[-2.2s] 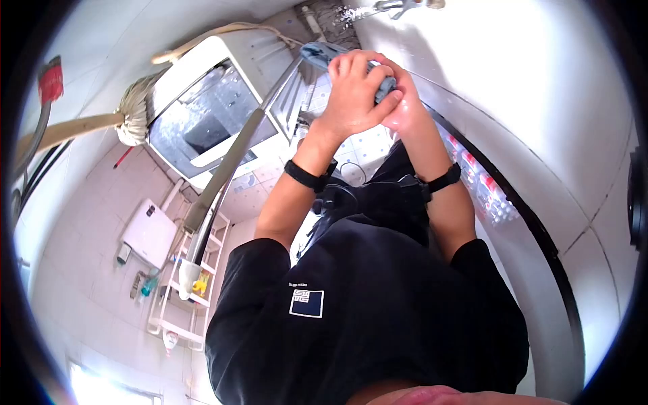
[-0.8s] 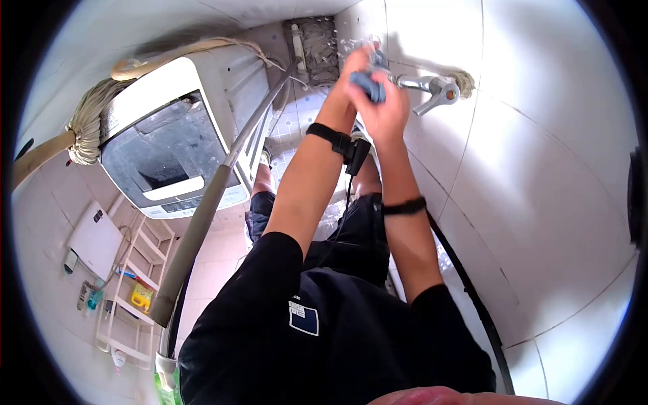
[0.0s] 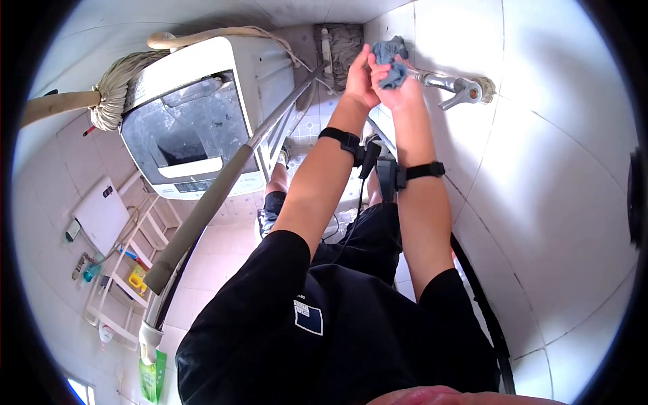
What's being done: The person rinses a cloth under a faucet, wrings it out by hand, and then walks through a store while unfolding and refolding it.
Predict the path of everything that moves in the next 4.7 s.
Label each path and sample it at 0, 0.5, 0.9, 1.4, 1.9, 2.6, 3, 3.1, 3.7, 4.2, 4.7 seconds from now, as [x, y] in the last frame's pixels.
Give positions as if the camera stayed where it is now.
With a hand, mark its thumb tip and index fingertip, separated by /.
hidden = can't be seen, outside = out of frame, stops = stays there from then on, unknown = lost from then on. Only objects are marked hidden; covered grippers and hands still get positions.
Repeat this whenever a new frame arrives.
blue cloth: [391, 61] [409, 93] [415, 94] [399, 92] [404, 100] [392, 66] [394, 64] [397, 70] [403, 99] [381, 62] [377, 66]
left hand: [361, 45]/[387, 55] [391, 40]/[395, 42] [377, 30]/[398, 37] [362, 24]/[372, 22] [381, 47]/[385, 33] [363, 52]/[387, 54] [391, 37]/[402, 43] [395, 39]/[402, 44] [390, 37]/[397, 54] [380, 56]/[392, 56] [358, 49]/[377, 57]
right hand: [400, 55]/[381, 51] [432, 117]/[421, 108] [450, 127]/[433, 124] [426, 133]/[412, 120] [423, 134]/[415, 112] [409, 56]/[390, 49] [404, 81]/[396, 62] [406, 94]/[404, 73] [399, 128]/[409, 115] [379, 44]/[395, 53] [386, 54]/[377, 56]

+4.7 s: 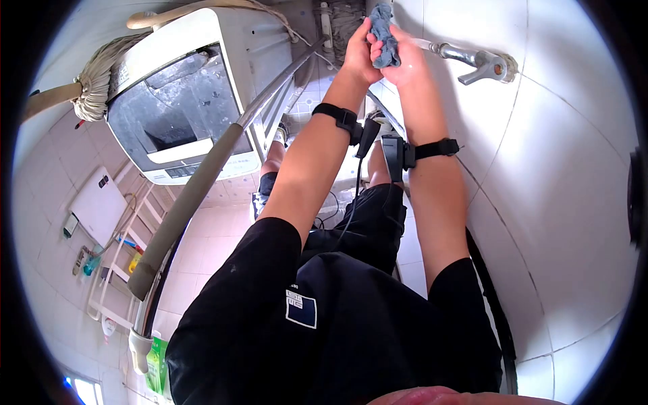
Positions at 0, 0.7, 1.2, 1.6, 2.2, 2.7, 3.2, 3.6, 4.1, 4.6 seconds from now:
blue cloth: [383, 36] [412, 66] [388, 40] [377, 36] [403, 60] [402, 62] [385, 28] [378, 36] [394, 35] [398, 41]
left hand: [361, 18]/[383, 27] [410, 30]/[403, 15] [390, 35]/[399, 35] [367, 28]/[377, 26] [379, 17]/[383, 11] [408, 25]/[395, 12] [390, 30]/[396, 20] [360, 27]/[372, 19] [389, 16]/[398, 23] [363, 2]/[389, 3]
right hand: [393, 24]/[382, 26] [398, 99]/[412, 78] [393, 21]/[404, 19] [412, 15]/[398, 17] [438, 78]/[418, 75] [413, 96]/[414, 69] [399, 8]/[405, 10] [410, 21]/[400, 20] [410, 37]/[395, 32] [429, 56]/[403, 46]

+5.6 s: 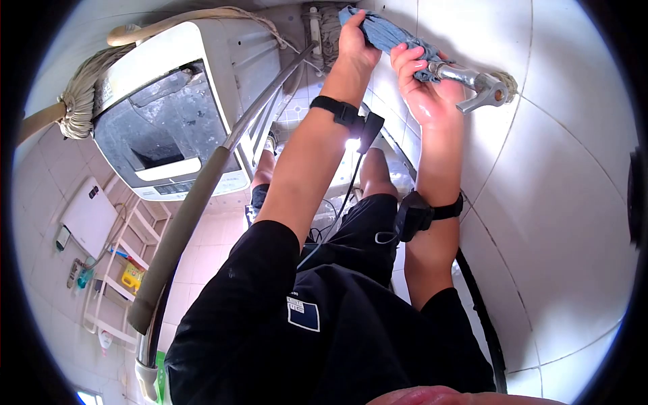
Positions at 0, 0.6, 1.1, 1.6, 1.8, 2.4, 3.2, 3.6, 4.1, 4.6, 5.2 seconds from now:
blue cloth: [391, 38] [389, 36] [394, 28] [384, 36] [383, 34] [395, 43] [395, 38] [391, 49] [392, 81] [360, 39] [370, 42]
left hand: [358, 10]/[375, 12] [359, 8]/[373, 9] [370, 0]/[381, 1] [352, 15]/[356, 15] [348, 15]/[352, 12] [349, 16]/[373, 25] [386, 16]/[392, 21] [382, 18]/[386, 21] [361, 13]/[381, 26] [363, 36]/[376, 37] [336, 25]/[354, 36]
right hand: [436, 49]/[406, 42] [441, 47]/[413, 46] [442, 45]/[426, 45] [434, 43]/[425, 43] [437, 44]/[428, 47] [436, 42]/[427, 48] [433, 50]/[409, 42] [422, 77]/[403, 71] [402, 125]/[410, 91] [347, 33]/[359, 28] [400, 44]/[380, 41]

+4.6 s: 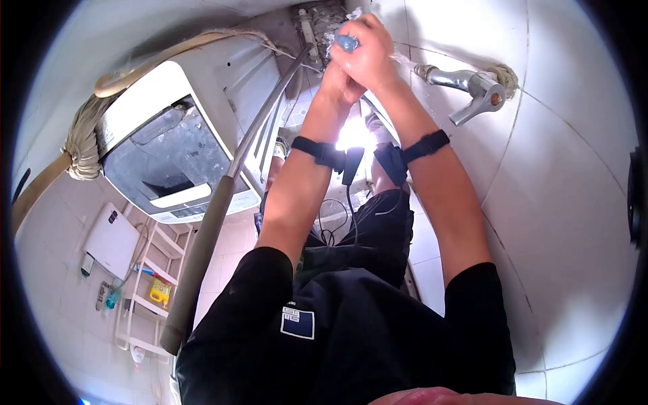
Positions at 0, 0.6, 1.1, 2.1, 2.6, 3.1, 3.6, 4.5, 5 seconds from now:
blue cloth: [347, 44] [359, 44] [371, 43] [384, 50] [390, 41] [400, 34] [398, 45] [396, 108] [407, 116]
left hand: [351, 39]/[364, 39] [321, 31]/[343, 39] [360, 26]/[377, 28] [384, 24]/[393, 34] [386, 18]/[397, 30] [390, 15]/[399, 29] [399, 23]/[415, 40] [374, 35]/[377, 34] [365, 27]/[396, 33]
right hand: [332, 41]/[343, 33] [390, 41]/[370, 41] [398, 44]/[380, 30] [432, 49]/[417, 47] [430, 46]/[422, 48] [431, 46]/[422, 49] [430, 61]/[411, 57] [423, 177]/[416, 152] [429, 182]/[424, 155]

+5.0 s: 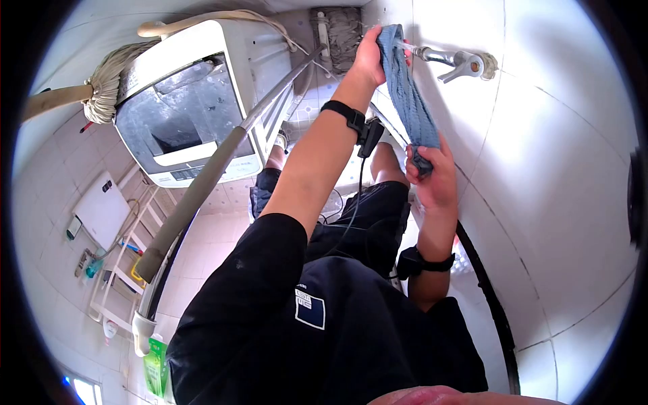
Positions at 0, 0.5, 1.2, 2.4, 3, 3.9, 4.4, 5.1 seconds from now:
blue cloth: [406, 95] [409, 95] [372, 80] [388, 36] [401, 67] [402, 89] [408, 97] [389, 80]
left hand: [376, 24]/[402, 32] [385, 21]/[402, 33] [370, 52]/[386, 59] [360, 21]/[386, 30] [391, 27]/[405, 28] [383, 33]/[400, 24] [386, 23]/[409, 31] [358, 10]/[375, 22]
right hand: [424, 146]/[420, 126] [419, 146]/[429, 112] [350, 90]/[372, 89] [410, 36]/[397, 29] [413, 87]/[405, 75] [411, 133]/[420, 103] [419, 139]/[427, 112] [410, 103]/[394, 93]

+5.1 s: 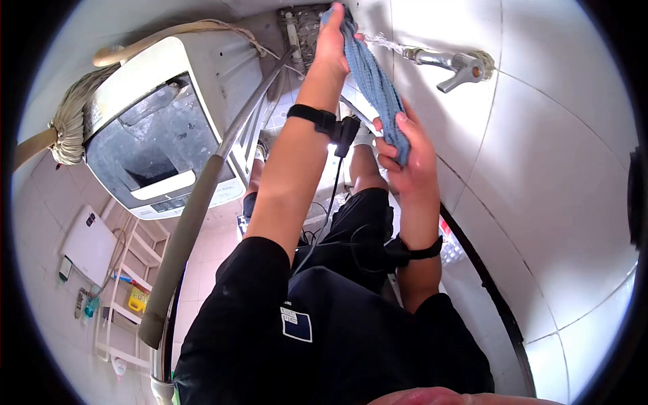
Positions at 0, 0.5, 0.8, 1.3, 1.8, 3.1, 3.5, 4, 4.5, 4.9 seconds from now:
blue cloth: [374, 85] [353, 48] [343, 48] [301, 55] [462, 200] [98, 339] [99, 331] [103, 324] [107, 330] [105, 306]
chrome faucet lever handle: [465, 73] [465, 73] [465, 73] [475, 96] [500, 131] [500, 131] [500, 131] hidden hidden hidden
left hand: [333, 8]/[352, 20] [345, 32]/[360, 31] [328, 42]/[339, 43] [294, 32]/[267, 29] unknown
right hand: [401, 112]/[382, 100] [341, 25]/[361, 20] [363, 14]/[372, 19] [431, 77]/[412, 86] [360, 204]/[567, 77] [99, 360]/[90, 359] [97, 339]/[93, 344] [105, 331]/[99, 336] [93, 329]/[100, 322] [113, 317]/[110, 308]

